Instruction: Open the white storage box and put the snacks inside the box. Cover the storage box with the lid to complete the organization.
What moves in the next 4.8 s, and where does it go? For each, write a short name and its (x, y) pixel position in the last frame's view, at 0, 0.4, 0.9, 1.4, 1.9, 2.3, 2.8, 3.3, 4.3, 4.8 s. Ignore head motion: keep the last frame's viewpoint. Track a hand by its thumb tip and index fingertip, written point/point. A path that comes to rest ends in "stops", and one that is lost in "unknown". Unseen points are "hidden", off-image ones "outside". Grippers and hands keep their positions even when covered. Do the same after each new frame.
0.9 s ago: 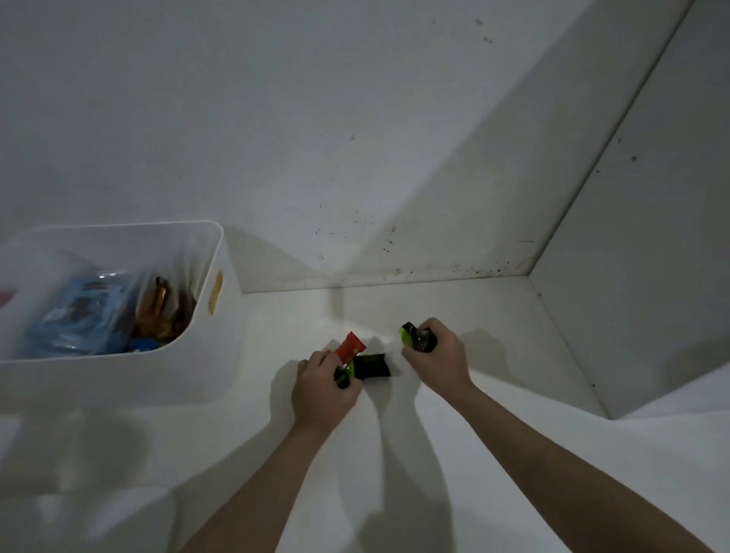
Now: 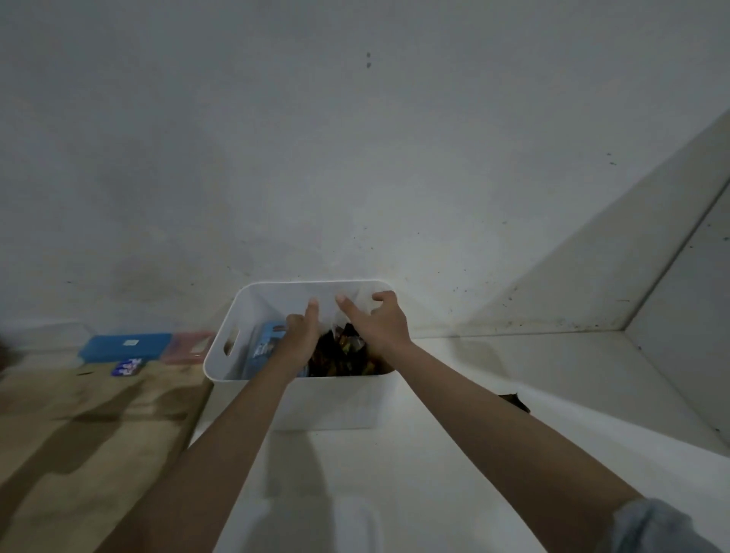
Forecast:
red and black-green snack packet bunch: (398, 377) (361, 364) (361, 364) (361, 364) hidden hidden hidden hidden hidden hidden
black and green snack packet: (405, 370) (338, 362) (338, 362) (338, 362) hidden hidden hidden hidden hidden hidden
black and green snack packet: (513, 402) (513, 402) (513, 402) (465, 429) (341, 368) hidden hidden hidden hidden hidden
white storage box lid: (299, 527) (299, 527) (299, 527) (299, 527) (299, 527) outside outside (308, 383) (311, 324) (313, 322)
left hand: (312, 299)/(304, 315) (323, 443)/(293, 416) (311, 487)/(274, 473) (307, 490)/(271, 472) (307, 482)/(276, 463) outside outside (186, 404)/(161, 411) (227, 334)/(210, 341) (227, 327)/(212, 333)
right hand: (338, 294)/(368, 296) (450, 360)/(462, 355) (481, 446)/(496, 430) (478, 441)/(472, 430) (379, 352)/(386, 325) outside outside (399, 409)/(421, 405) (381, 335)/(398, 329) (382, 321)/(398, 325)

